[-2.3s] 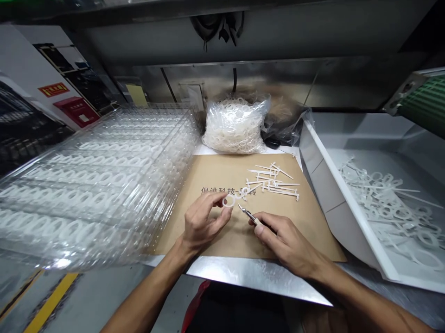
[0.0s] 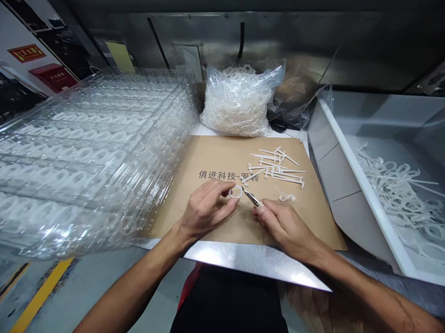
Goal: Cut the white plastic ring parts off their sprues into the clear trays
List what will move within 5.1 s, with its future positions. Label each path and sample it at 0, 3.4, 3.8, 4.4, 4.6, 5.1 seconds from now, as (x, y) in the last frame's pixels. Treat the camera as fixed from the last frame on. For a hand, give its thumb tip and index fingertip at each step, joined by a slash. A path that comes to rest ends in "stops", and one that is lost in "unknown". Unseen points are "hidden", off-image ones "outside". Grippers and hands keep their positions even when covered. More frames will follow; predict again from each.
small cutting pliers: (253, 199) (256, 194) (251, 207) (244, 223) (243, 227) (239, 230)
white plastic sprue: (287, 197) (287, 197) (287, 197) (287, 197) (297, 194) (249, 173)
right hand: (258, 207)/(264, 225) (261, 207)/(258, 195) (253, 216)/(249, 206) (245, 235)/(247, 218) (244, 238)/(247, 220) (243, 242)/(247, 223)

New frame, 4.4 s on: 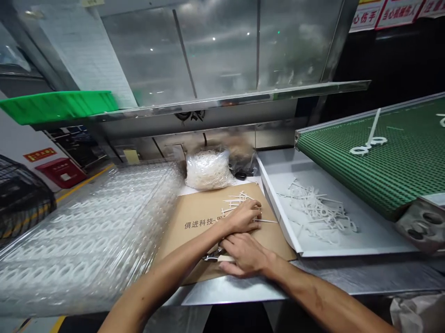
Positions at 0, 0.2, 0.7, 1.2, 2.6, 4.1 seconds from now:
small cutting pliers: (220, 257) (219, 260) (216, 263) (216, 263) (221, 254) (224, 230)
white plastic sprue: (264, 221) (261, 225) (226, 216) (233, 207) hidden hidden
white plastic sprue: (371, 139) (371, 139) (371, 139) (371, 139) (326, 138) (217, 216)
white plastic ring: (359, 150) (359, 150) (359, 150) (359, 150) (313, 148) (210, 227)
white plastic ring: (378, 141) (378, 141) (378, 141) (378, 141) (342, 133) (224, 208)
left hand: (261, 227)/(263, 221) (254, 220)/(255, 220) (228, 218)/(223, 219) (236, 212)/(235, 207) (328, 150)/(321, 150) (211, 228)/(210, 219)
right hand: (221, 267)/(223, 252) (220, 269)/(223, 254) (219, 272)/(222, 256) (218, 274)/(222, 257) (221, 266)/(225, 248) (225, 233)/(229, 245)

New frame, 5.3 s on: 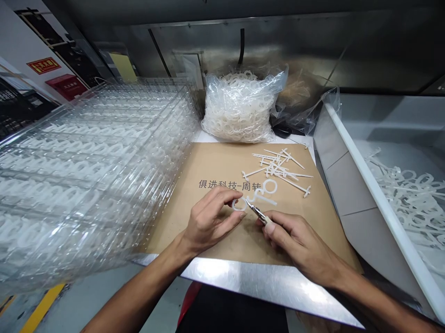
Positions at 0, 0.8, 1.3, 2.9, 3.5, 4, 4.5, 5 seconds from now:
small cutting pliers: (260, 215) (260, 215) (260, 215) hidden hidden (251, 246) (248, 249) (244, 256)
white plastic sprue: (259, 196) (259, 197) (261, 197) (319, 186) (319, 186) (319, 186) (319, 186) (311, 155)
white plastic ring: (239, 203) (240, 204) (241, 205) outside hidden hidden hidden hidden

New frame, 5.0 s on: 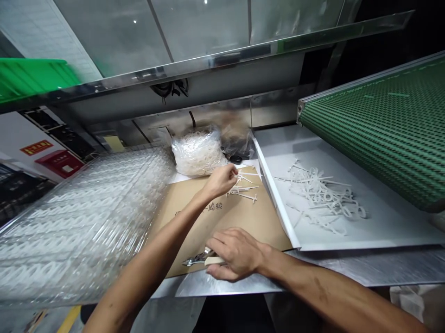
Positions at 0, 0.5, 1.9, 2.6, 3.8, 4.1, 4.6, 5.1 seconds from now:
small cutting pliers: (206, 258) (207, 256) (212, 224) (213, 225) (220, 226) (216, 231) (216, 232) (212, 239)
white plastic sprue: (243, 174) (211, 208) (212, 211) (217, 213) (253, 214) stops
white plastic ring: hidden (201, 216) (195, 218) (197, 219) (181, 230) (89, 270) hidden hidden
left hand: (234, 179)/(238, 177) (201, 216)/(204, 214) (195, 222)/(193, 214) (197, 225)/(195, 215) (180, 234)/(182, 226) (85, 275)/(91, 256) (122, 172)/(132, 171) (150, 160)/(157, 156)
right hand: (206, 271)/(212, 253) (209, 268)/(210, 252) (212, 230)/(217, 240) (214, 228)/(222, 244) (221, 232)/(218, 229) (219, 238)/(215, 233) (218, 238)/(214, 233) (217, 244)/(222, 238)

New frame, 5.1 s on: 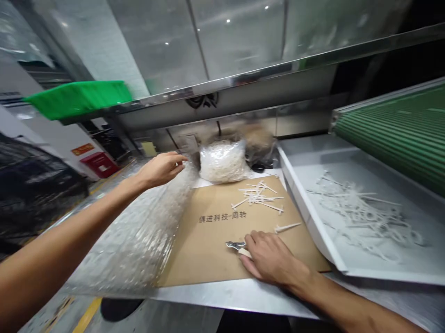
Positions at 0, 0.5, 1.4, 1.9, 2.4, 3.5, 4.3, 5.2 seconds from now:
small cutting pliers: (241, 248) (237, 275) (236, 276) (237, 275) (237, 263) (243, 247) (240, 244) (240, 243)
white plastic sprue: (286, 227) (295, 225) hidden hidden hidden hidden hidden hidden
white plastic sprue: hidden hidden hidden (269, 176) (231, 216) (233, 226) (229, 216) (243, 230)
white plastic ring: hidden hidden hidden hidden (219, 221) (219, 229) (216, 227) (220, 237)
left hand: (186, 165)/(191, 162) (286, 229)/(284, 227) (335, 216)/(334, 218) (267, 183)/(261, 186) (222, 225)/(223, 218) (219, 222)/(217, 237) (219, 231)/(217, 224) (225, 239)/(220, 229)
right hand: (246, 254)/(251, 248) (237, 288)/(245, 265) (238, 290)/(242, 267) (239, 287)/(246, 264) (243, 273)/(245, 263) (245, 255)/(240, 246) (240, 249)/(243, 260) (240, 249)/(245, 260)

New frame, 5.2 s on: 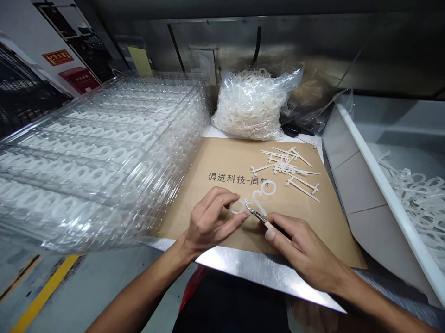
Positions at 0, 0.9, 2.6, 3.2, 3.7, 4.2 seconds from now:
white plastic sprue: (258, 199) (261, 201) (329, 215) stops
white plastic ring: (238, 207) (240, 207) (234, 202) (92, 239) (111, 80) hidden
left hand: (243, 211)/(240, 199) (246, 214)/(243, 201) (241, 209)/(236, 197) (107, 247)/(117, 214) (120, 94)/(130, 93) (143, 95)/(154, 98)

